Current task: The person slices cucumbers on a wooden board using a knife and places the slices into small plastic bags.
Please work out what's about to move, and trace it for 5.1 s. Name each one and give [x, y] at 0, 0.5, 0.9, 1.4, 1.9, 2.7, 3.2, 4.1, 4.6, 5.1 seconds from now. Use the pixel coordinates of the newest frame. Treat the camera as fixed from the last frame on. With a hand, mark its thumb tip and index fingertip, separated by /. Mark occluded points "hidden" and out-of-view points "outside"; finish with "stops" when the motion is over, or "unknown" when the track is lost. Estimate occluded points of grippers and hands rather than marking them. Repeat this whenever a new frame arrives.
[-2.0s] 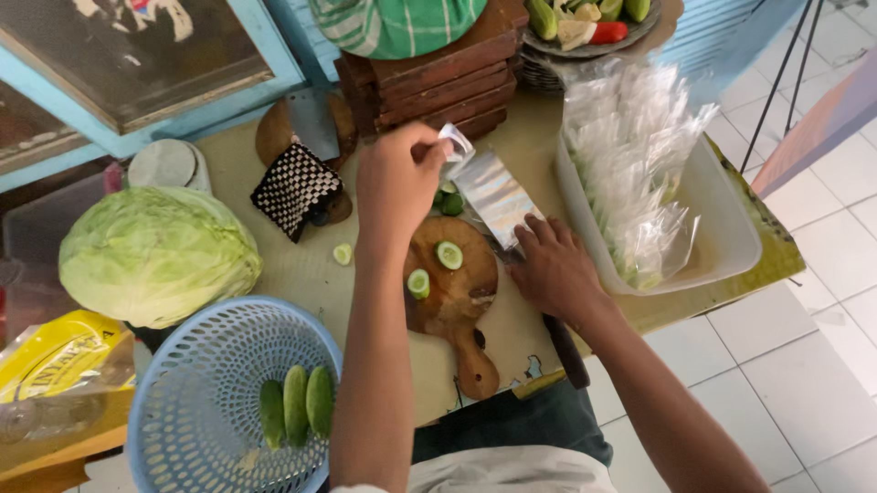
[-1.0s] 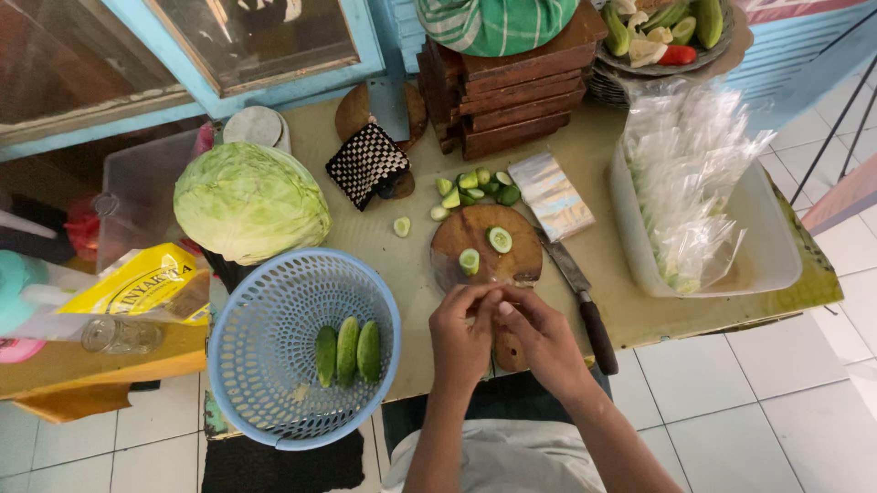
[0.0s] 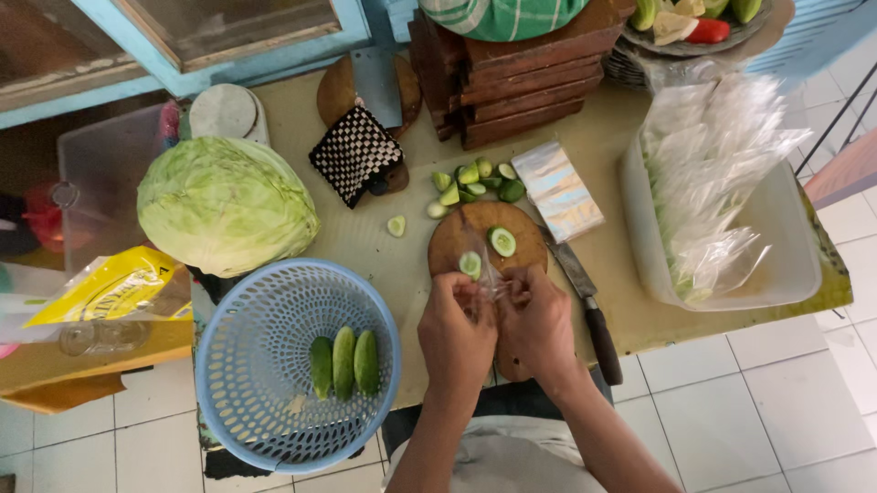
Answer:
small clear plastic bag: [489, 278] [493, 281] [495, 287] [500, 280] [501, 288] [492, 271] [497, 287] [528, 309] [480, 300] [474, 301]
left hand: [482, 295]/[468, 288] [485, 291]/[471, 290] [487, 296]/[472, 292] [502, 303]/[482, 290] [480, 259]/[481, 262] [455, 239]/[463, 244] [476, 246]/[478, 267] [545, 331]/[522, 282] [510, 322]/[499, 299] [502, 321]/[492, 297]
right hand: [498, 287]/[512, 283] [498, 288]/[516, 286] [510, 288]/[519, 282] [518, 283]/[522, 269] [517, 294]/[512, 280] [521, 301]/[524, 281] [522, 323]/[506, 269] [543, 337]/[523, 311] [517, 240]/[525, 224] [502, 244]/[517, 227]

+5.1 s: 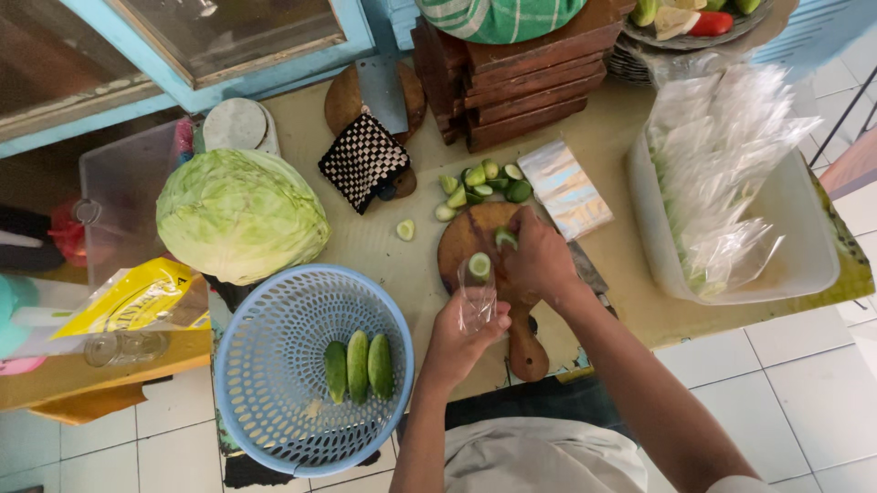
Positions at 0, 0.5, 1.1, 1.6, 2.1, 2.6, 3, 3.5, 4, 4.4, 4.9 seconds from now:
small clear plastic bag: [477, 301] [483, 304] [483, 307] [481, 313] [488, 324] [483, 303] [484, 282] [472, 283] [479, 263] [494, 255] [515, 268]
oval cucumber slice: [506, 238] [500, 231] [485, 283] [475, 293] [488, 321] [481, 313] [483, 303] [467, 295] [483, 294] [499, 288] [525, 294]
left hand: [506, 320]/[495, 297] [510, 321]/[501, 293] [511, 312]/[505, 283] [499, 300]/[498, 275] [489, 298]/[491, 282] [509, 304]/[494, 293] [502, 307]/[499, 298] [485, 294]/[483, 283] [496, 294]/[496, 291] [487, 293]/[499, 285] [499, 275]/[478, 239]
right hand: [504, 245]/[518, 227] [512, 241]/[516, 223] [500, 284]/[483, 265] [498, 290]/[481, 281] [474, 304]/[472, 313] [480, 272]/[482, 271] [491, 246]/[487, 240] [486, 257]/[496, 265] [505, 240]/[520, 198] [514, 276]/[509, 269] [536, 276]/[528, 276]

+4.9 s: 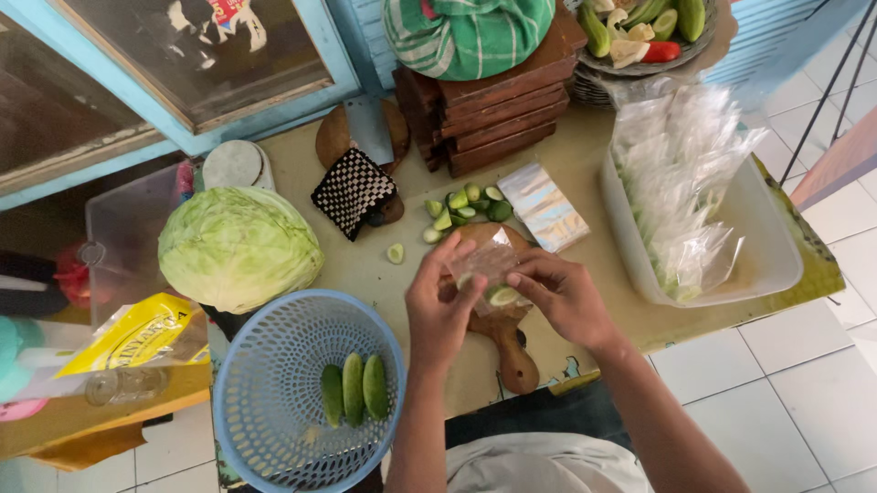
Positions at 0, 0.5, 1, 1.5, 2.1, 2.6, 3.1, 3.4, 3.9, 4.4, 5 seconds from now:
small clear plastic bag: [491, 271] [550, 276] [815, 213] [761, 214] [743, 198] [729, 203] [732, 195] [730, 189] [767, 196] hidden hidden
oval cucumber slice: [503, 296] [564, 298] [802, 219] [758, 223] [743, 207] [726, 211] [723, 205] [722, 200] [765, 201] hidden hidden
stubby cucumber end piece: [466, 283] [466, 283] [466, 283] [466, 283] [466, 283] [466, 283] [466, 283] [466, 283] [466, 283] [466, 283] [456, 257]
left hand: [477, 278]/[457, 248] [570, 234]/[555, 228] [828, 187]/[804, 179] [781, 195]/[759, 188] [768, 171]/[752, 163] [770, 191]/[752, 178] [735, 188]/[758, 143] [735, 171]/[743, 149] [761, 189]/[751, 160] [487, 294]/[458, 291] [461, 269]/[445, 261]
right hand: [514, 279]/[508, 281] [562, 285]/[559, 288] [756, 274]/[762, 245] [762, 248]/[749, 233] [751, 221]/[719, 222] [757, 222]/[724, 228] [749, 198]/[704, 206] [750, 196]/[706, 210] [756, 233]/[768, 222] [523, 284]/[532, 265] [476, 290]/[480, 269]

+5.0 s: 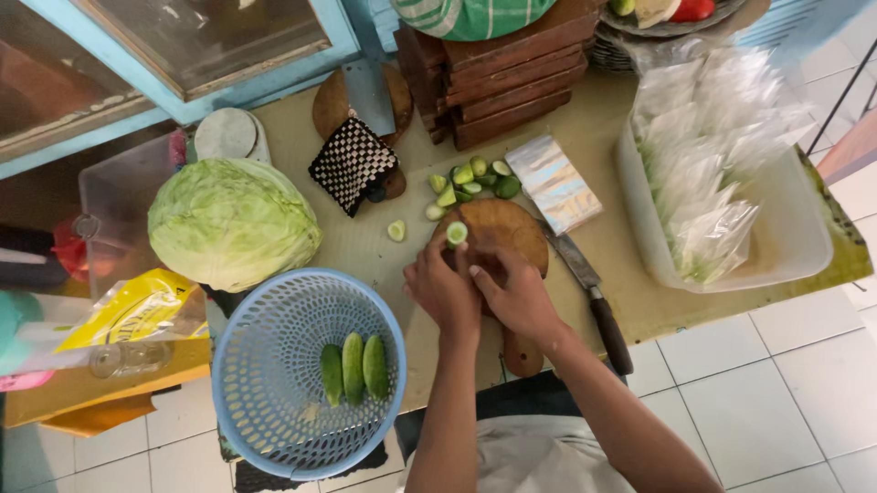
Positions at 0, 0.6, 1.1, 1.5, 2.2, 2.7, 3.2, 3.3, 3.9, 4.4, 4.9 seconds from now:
stubby cucumber end piece: [456, 234] [438, 203] stops
dark-handled kitchen knife: [592, 289] [567, 257] [579, 286] [518, 280] [467, 275] [465, 274] [495, 274] [520, 280] [542, 278] [540, 281] [524, 278]
light green cucumber: [354, 367] [354, 367] [354, 367] [354, 367] [349, 345] [306, 337] [426, 289] [447, 276] [481, 273] stops
left hand: [461, 247]/[445, 238] [449, 219]/[420, 207] [498, 303]/[485, 291] [367, 365]/[360, 359] [355, 349]/[344, 324] [303, 348]/[280, 347] [420, 316]/[398, 289] [443, 298]/[424, 273] [485, 287]/[471, 274] [497, 282]/[474, 255] [492, 277]/[479, 256]
right hand: [476, 270]/[481, 247] [552, 278]/[564, 252] [581, 321]/[585, 288] [512, 316]/[517, 284] [468, 295]/[466, 280] [462, 297]/[459, 273] [492, 295]/[495, 255] [514, 300]/[524, 259] [538, 301]/[548, 254] [537, 302]/[546, 256] [527, 307]/[527, 262]

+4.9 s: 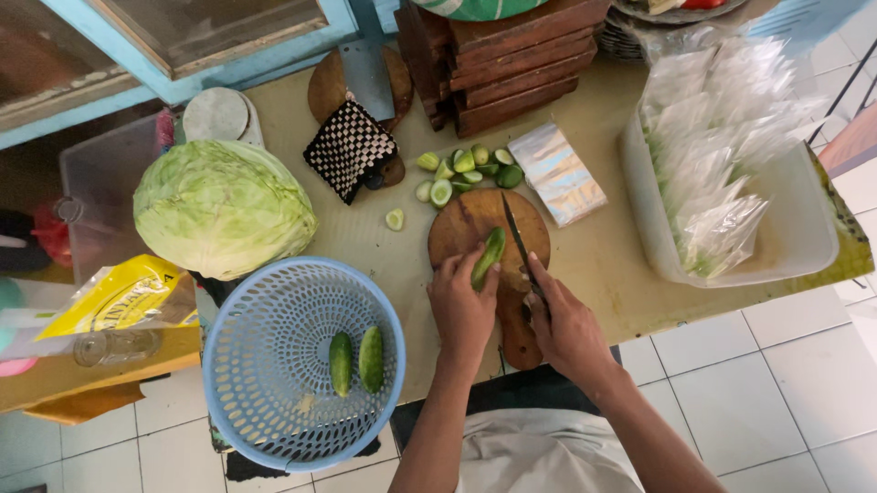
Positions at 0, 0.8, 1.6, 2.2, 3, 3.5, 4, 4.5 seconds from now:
dark-handled kitchen knife: [528, 270] [515, 267] [512, 268] [512, 269] [503, 256] [487, 219] [539, 243] [537, 199]
small cucumber tip: hidden hidden hidden hidden [489, 233] [474, 205] [491, 203] [498, 176]
right hand: [530, 300]/[532, 253] [522, 307]/[517, 263] [520, 305]/[515, 263] [520, 309]/[515, 265] [527, 313]/[511, 255] [524, 270]/[484, 210] [543, 262]/[535, 234] [555, 222]/[538, 200]

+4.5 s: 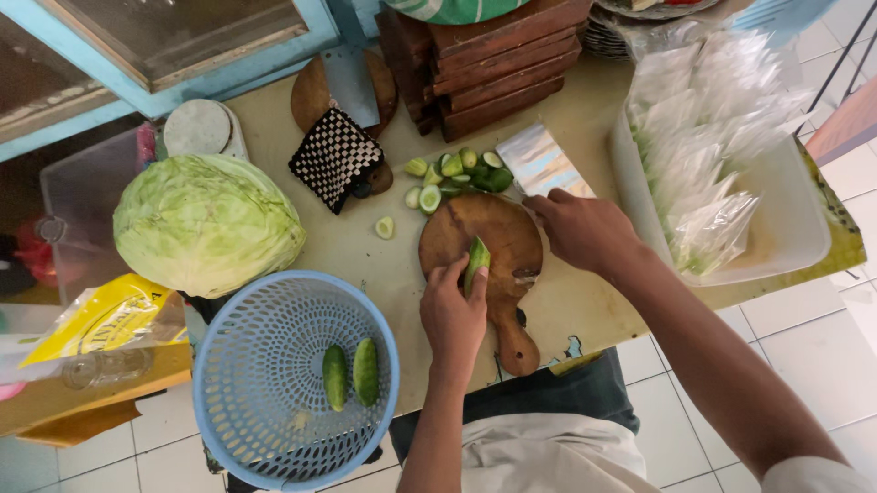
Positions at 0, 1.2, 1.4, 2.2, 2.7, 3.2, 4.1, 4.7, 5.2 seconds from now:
dark-handled kitchen knife: [528, 203] [514, 281] [514, 278] [517, 287] [516, 289] [509, 280] [536, 274] [529, 273] [522, 284]
right hand: [547, 226]/[529, 203] [528, 321]/[518, 274] [530, 321]/[519, 273] [530, 331]/[519, 286] [536, 336]/[522, 290] [526, 328]/[509, 275] [550, 287]/[534, 251] [543, 278]/[520, 247] [538, 288]/[512, 259]

